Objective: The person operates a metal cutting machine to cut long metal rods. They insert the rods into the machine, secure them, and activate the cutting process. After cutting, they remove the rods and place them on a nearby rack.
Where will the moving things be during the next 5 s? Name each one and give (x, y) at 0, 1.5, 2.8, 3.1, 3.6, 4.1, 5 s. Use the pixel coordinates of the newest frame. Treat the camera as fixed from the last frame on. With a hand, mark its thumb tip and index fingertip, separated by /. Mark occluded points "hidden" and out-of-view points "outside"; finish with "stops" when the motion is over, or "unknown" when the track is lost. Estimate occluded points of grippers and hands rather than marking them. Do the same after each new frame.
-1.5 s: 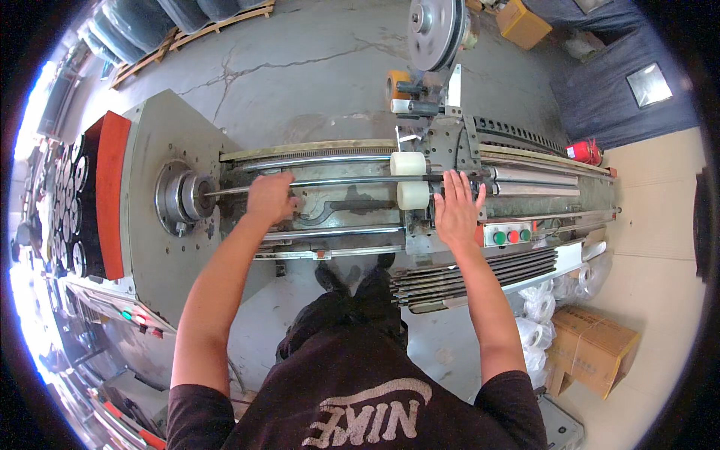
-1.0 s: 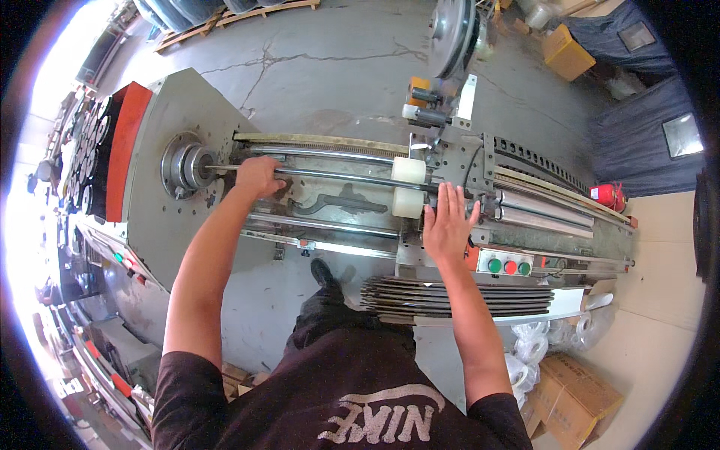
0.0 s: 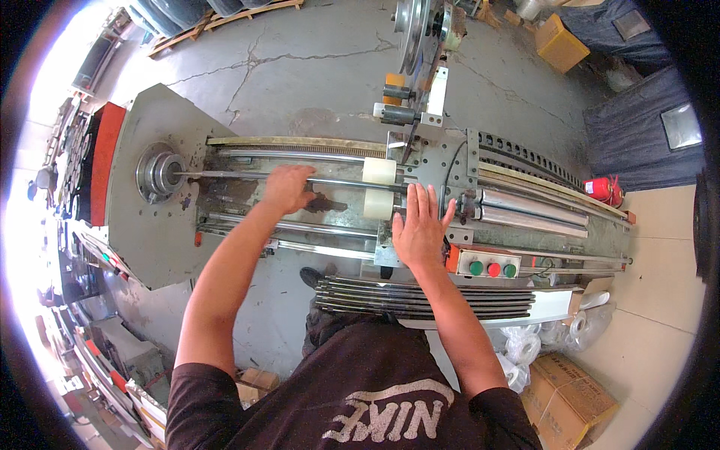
left hand: (312, 197)/(311, 172) (361, 203)/(364, 184) (369, 200)/(371, 168) (376, 186)/(374, 148) (383, 181)/(376, 153) (387, 177)/(377, 175) (385, 178)/(383, 185)
right hand: (399, 216)/(415, 187) (402, 156)/(397, 163) (428, 248)/(422, 233) (428, 245)/(424, 233) (426, 262)/(430, 256) (387, 203)/(394, 204) (410, 165)/(409, 165)

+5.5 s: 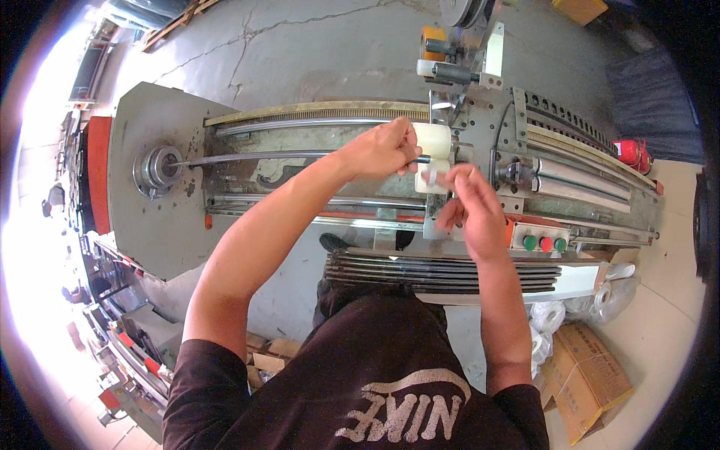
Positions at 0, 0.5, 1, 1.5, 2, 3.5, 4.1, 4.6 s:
long dark metal rod: (313, 154) (313, 154) (312, 156) (326, 151) (329, 157) (313, 141) (452, 260) (444, 255)
left hand: (416, 150)/(409, 150) (422, 154)/(407, 150) (420, 156)/(418, 152) (417, 157)/(410, 154) (411, 169)/(405, 164) (217, 154)/(214, 150) (340, 263)/(340, 254) (329, 258)/(318, 254)
right hand: (461, 171)/(447, 178) (453, 175)/(441, 179) (433, 176)/(425, 170) (377, 342)/(365, 339) (456, 218)/(459, 210) (412, 141)/(405, 145) (553, 262)/(549, 263) (543, 266)/(542, 267)

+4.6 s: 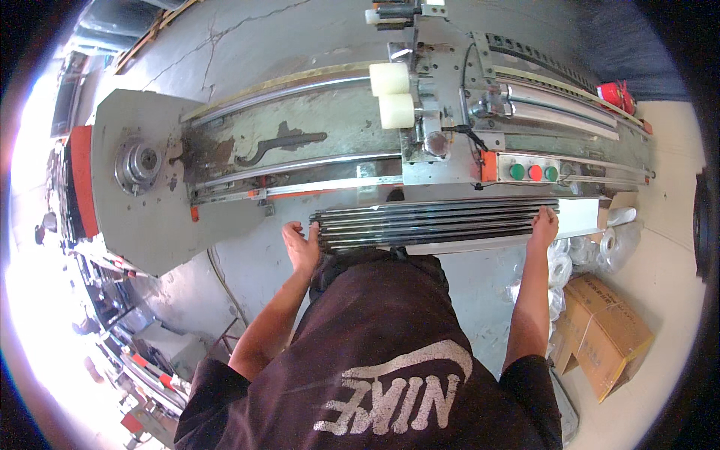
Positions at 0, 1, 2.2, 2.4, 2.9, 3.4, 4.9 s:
long dark metal rod: (433, 238) (439, 242) (471, 96) (479, 98) (483, 103) (471, 105) (463, 107)
left hand: (315, 227)/(304, 226) (313, 240)/(305, 241) (320, 110)/(316, 104) (314, 108)/(311, 103) outside unknown
right hand: (540, 204)/(540, 206) (410, 250)/(410, 239) (438, 104)/(432, 91) (436, 101)/(428, 93) (436, 106)/(427, 96) (434, 114)/(427, 98) (438, 106)/(429, 96)

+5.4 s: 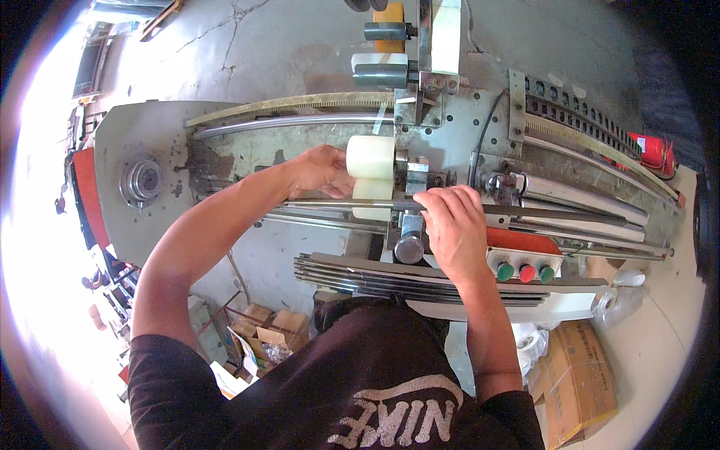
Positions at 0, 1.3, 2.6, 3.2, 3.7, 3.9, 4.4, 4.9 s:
long dark metal rod: (470, 208) (461, 195) (464, 194) (469, 187) (483, 181) (483, 183) (468, 184) (412, 180)
left hand: (357, 184)/(356, 178) (373, 201)/(369, 185) (363, 190)/(357, 163) (338, 185)/(329, 168) (373, 212)/(377, 168) (376, 209)/(379, 168) (381, 207)/(384, 165) (358, 208)/(354, 166)
right hand: (432, 211)/(422, 196) (433, 201)/(426, 182) (422, 199)/(429, 187) (443, 189)/(444, 175) (493, 248)/(519, 229) (536, 293)/(559, 283) (438, 287)/(436, 278) (380, 292)/(380, 285)

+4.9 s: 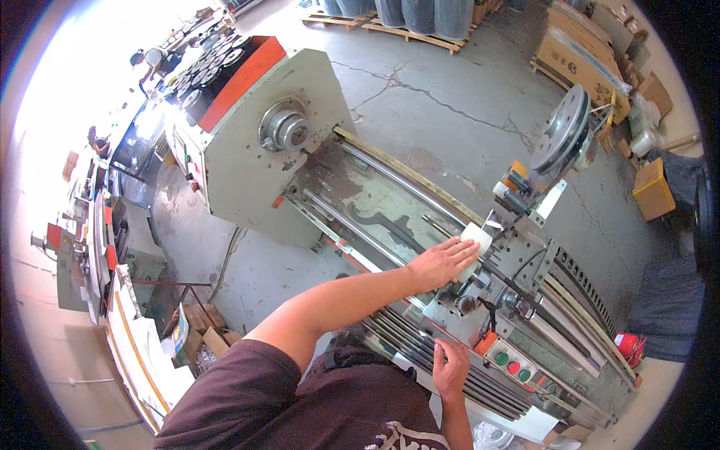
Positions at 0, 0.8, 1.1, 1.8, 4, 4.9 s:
long dark metal rod: (502, 278) (392, 194) (386, 191) (381, 186) (359, 172) (365, 173)
left hand: (452, 281)/(476, 252) (329, 184)/(344, 161) (310, 171)/(324, 148) (308, 169)/(321, 144) (312, 157)/(324, 146) (298, 151)/(310, 134)
right hand: (436, 344)/(437, 340) (329, 260)/(335, 251) (338, 258)/(354, 243) (469, 253)/(495, 246) (405, 223)/(427, 208) (371, 194)/(394, 183)

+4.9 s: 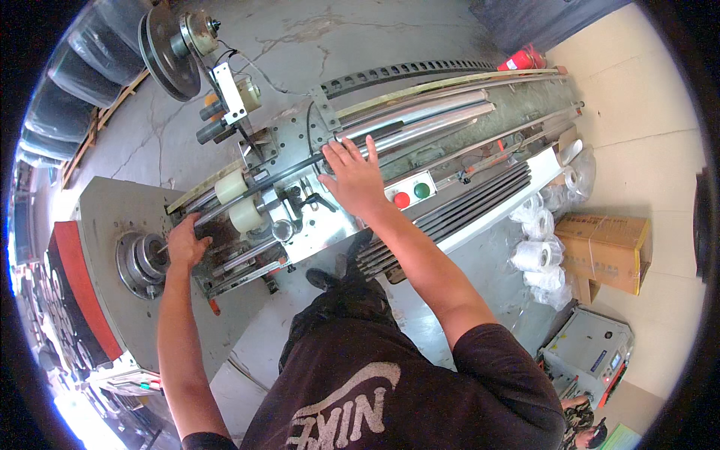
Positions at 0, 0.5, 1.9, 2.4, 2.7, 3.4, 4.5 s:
long dark metal rod: (287, 173) (276, 177) (231, 197) (228, 202) (226, 203) (213, 210) (219, 209)
left hand: (206, 242)/(195, 215) (230, 229)/(220, 198) (238, 220)/(227, 193) (190, 244)/(180, 229) (227, 224)/(216, 204) (191, 244)/(181, 232) (243, 216)/(232, 194)
right hand: (323, 176)/(328, 146) (303, 182)/(310, 153) (279, 194)/(280, 163) (284, 190)/(286, 162) (286, 189)/(288, 161) (293, 184)/(294, 158) (290, 191)/(287, 162)

